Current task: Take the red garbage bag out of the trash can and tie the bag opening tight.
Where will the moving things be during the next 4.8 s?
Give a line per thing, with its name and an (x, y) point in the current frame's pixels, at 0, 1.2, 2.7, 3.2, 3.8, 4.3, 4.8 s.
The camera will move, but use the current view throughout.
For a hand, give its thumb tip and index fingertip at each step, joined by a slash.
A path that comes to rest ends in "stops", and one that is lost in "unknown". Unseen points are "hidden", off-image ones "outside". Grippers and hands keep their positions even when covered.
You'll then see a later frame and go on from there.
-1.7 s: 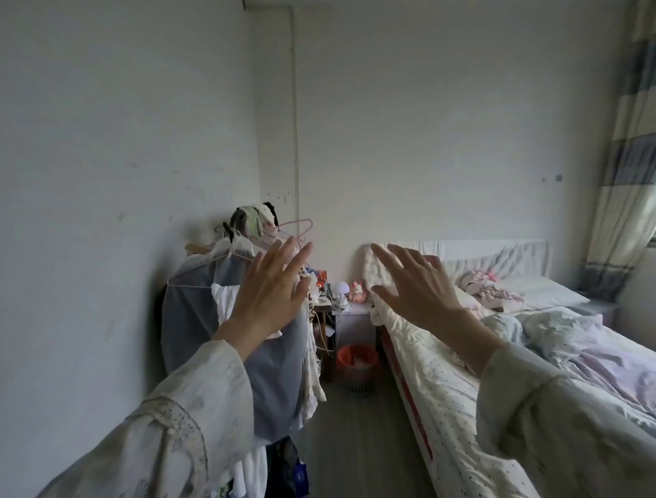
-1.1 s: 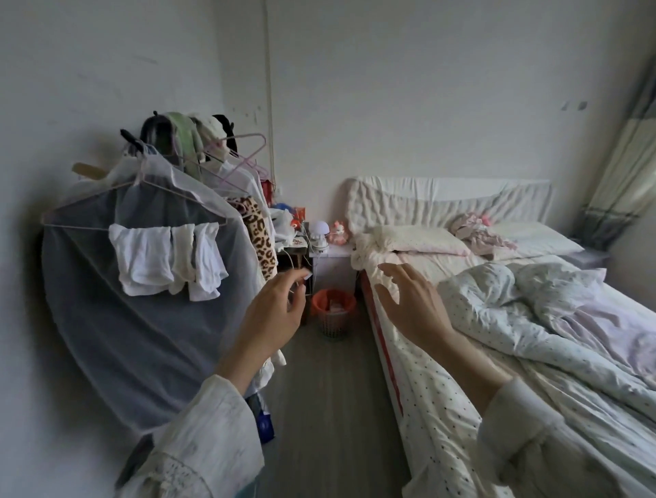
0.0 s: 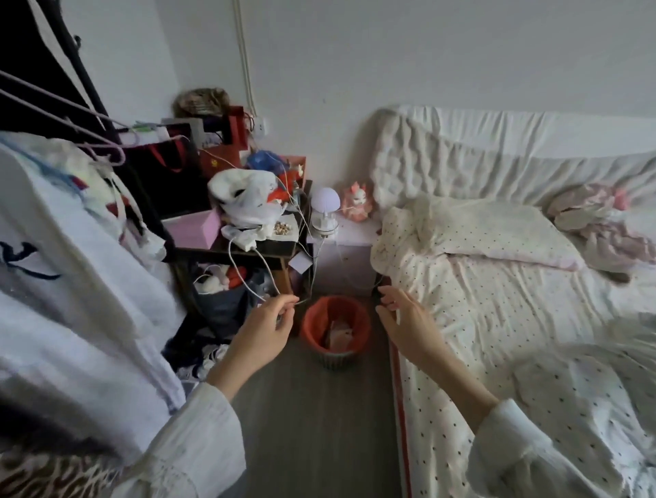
teal perforated trash basket: (336, 349) (336, 349) (336, 349) (336, 349) (336, 349) (329, 334) (324, 323)
left hand: (291, 310)/(299, 296) (309, 327)/(302, 318) (303, 313)/(300, 309) (304, 299)/(305, 300) (329, 304)/(329, 296) (316, 347)/(306, 322) (318, 351)/(313, 333)
right hand: (378, 304)/(378, 285) (352, 332)/(356, 320) (349, 320)/(356, 322) (341, 300)/(339, 304) (326, 293)/(325, 300) (336, 294)/(334, 299) (336, 283)/(333, 286)

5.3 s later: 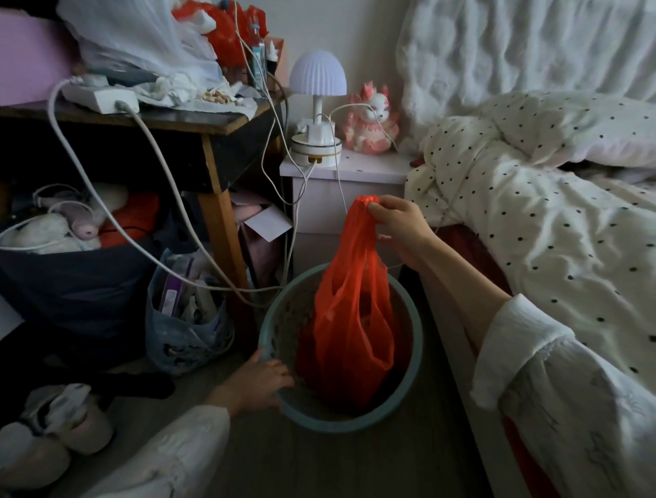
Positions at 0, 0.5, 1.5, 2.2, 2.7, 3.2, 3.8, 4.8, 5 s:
red garbage bag: (351, 323) (354, 320) (337, 336) (337, 356) (350, 357) (348, 339) (357, 284) (181, 452) (217, 474)
teal perforated trash basket: (340, 351) (345, 351) (349, 353) (349, 353) (355, 354) (342, 368) (337, 359) (344, 330) (344, 330)
left hand: (287, 400)/(296, 384) (312, 370)/(312, 364) (326, 260)/(322, 255) (311, 325)/(300, 300) (297, 405)/(301, 381) (307, 410)/(306, 393) (281, 308)/(286, 310) (190, 350)/(198, 332) (234, 412)/(216, 378)
right hand: (367, 205)/(360, 210) (357, 240)/(361, 254) (336, 316)/(368, 270) (341, 288)/(338, 302) (358, 271)/(355, 287) (352, 255)/(349, 273) (403, 142)/(389, 163) (200, 279)/(182, 310) (223, 342)/(206, 366)

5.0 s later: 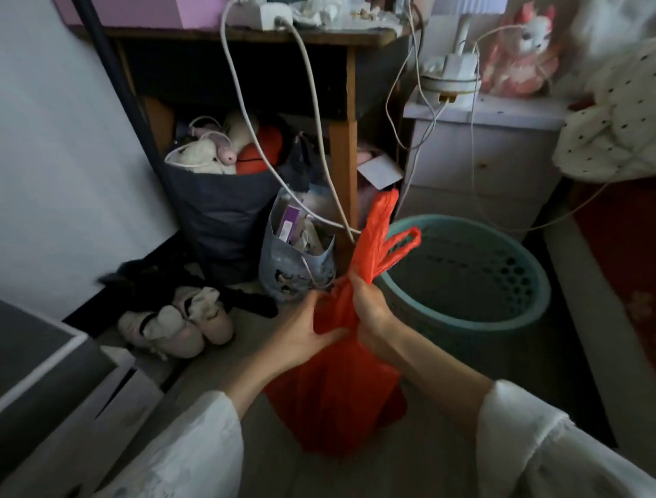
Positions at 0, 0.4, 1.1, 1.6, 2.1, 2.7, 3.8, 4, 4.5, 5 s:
red garbage bag: (336, 380) (343, 376) (323, 367) (316, 371) (316, 382) (318, 378) (314, 381) (315, 378) (308, 384) (302, 393)
left hand: (356, 330)/(334, 300) (310, 312)/(317, 309) (269, 303)/(278, 303) (271, 301)/(280, 304) (311, 325)/(310, 334) (291, 323)/(304, 307) (304, 310)/(296, 275) (293, 305)/(298, 305) (234, 296)/(234, 310) (224, 311)/(238, 308)
right hand: (348, 265)/(334, 283) (340, 310)/(344, 303) (355, 283)/(349, 300) (331, 295)/(321, 300) (321, 285)/(309, 302) (327, 326)/(332, 325) (332, 315)/(323, 296) (338, 309)/(330, 292) (357, 311)/(349, 327) (362, 309)/(358, 324)

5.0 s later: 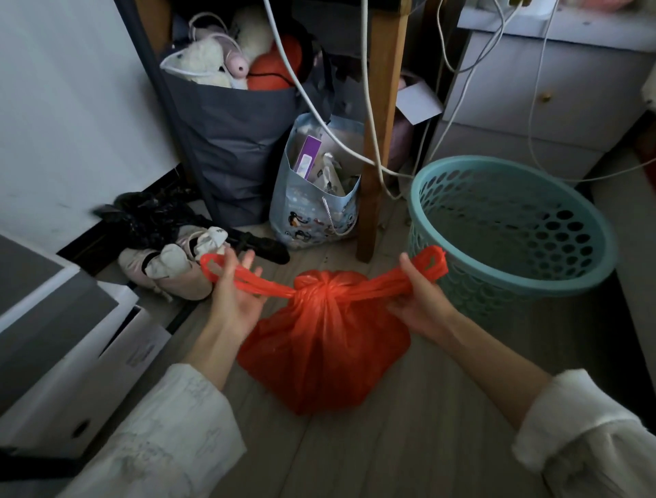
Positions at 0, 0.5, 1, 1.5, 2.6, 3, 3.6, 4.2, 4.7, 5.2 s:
red garbage bag: (323, 342) (319, 336) (322, 349) (329, 356) (324, 373) (324, 356) (335, 358) (342, 366) (335, 356) (332, 357)
left hand: (235, 249)/(250, 247) (253, 251)/(267, 258) (251, 280)/(254, 286) (272, 260)/(281, 264) (309, 262)/(312, 254) (289, 238)/(287, 273) (321, 292)/(329, 295) (342, 314)/(345, 311) (344, 305)/(344, 307) (332, 299)/(325, 302)
right hand: (395, 256)/(390, 272) (367, 242)/(351, 262) (403, 272)/(404, 289) (379, 286)/(374, 293) (307, 299)/(314, 320) (336, 271)/(329, 306) (343, 294)/(349, 307) (352, 324)/(351, 314) (349, 299)/(347, 296) (339, 300)/(335, 291)

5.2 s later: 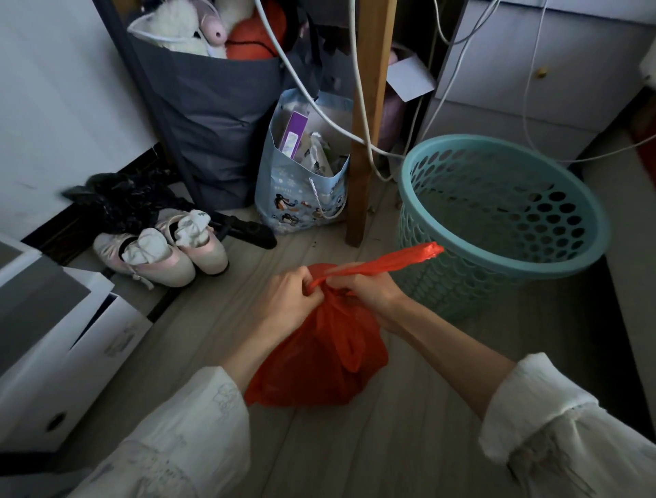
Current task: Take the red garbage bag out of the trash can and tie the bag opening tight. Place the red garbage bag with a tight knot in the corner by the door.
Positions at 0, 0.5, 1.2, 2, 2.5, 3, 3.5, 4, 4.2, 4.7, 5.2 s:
red garbage bag: (320, 344) (322, 346) (332, 341) (328, 343) (355, 305) hidden hidden hidden hidden hidden hidden
left hand: (319, 284)/(312, 287) (319, 295)/(325, 279) (314, 293)/(318, 292) (283, 304)/(293, 280) unknown
right hand: (326, 285)/(322, 275) (332, 288)/(324, 281) (345, 277)/(350, 276) (338, 270)/(342, 266) unknown

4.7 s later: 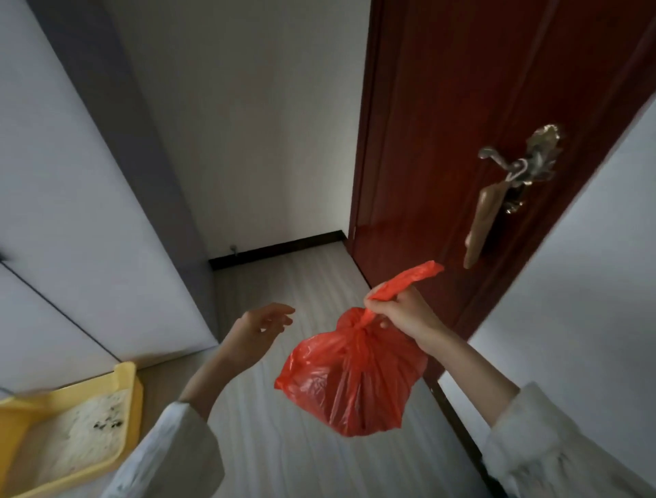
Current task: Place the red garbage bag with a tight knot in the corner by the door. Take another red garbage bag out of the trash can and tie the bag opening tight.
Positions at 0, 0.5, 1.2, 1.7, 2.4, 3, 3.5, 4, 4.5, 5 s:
red garbage bag: (354, 375) (327, 280) (328, 250) (328, 263) (327, 263) (327, 263) hidden hidden hidden hidden
left hand: (276, 322)/(292, 312) (265, 212)/(276, 208) (291, 192)/(294, 189) (299, 226)/(302, 226) (290, 192)/(290, 194) (237, 165)/(236, 164) (103, 180)/(102, 178) outside outside unknown
right hand: (365, 302)/(363, 300) (324, 199)/(323, 199) (319, 190)/(320, 192) (321, 221)/(322, 225) (306, 188)/(304, 187) (250, 149)/(247, 153) (121, 160)/(117, 170) outside outside unknown

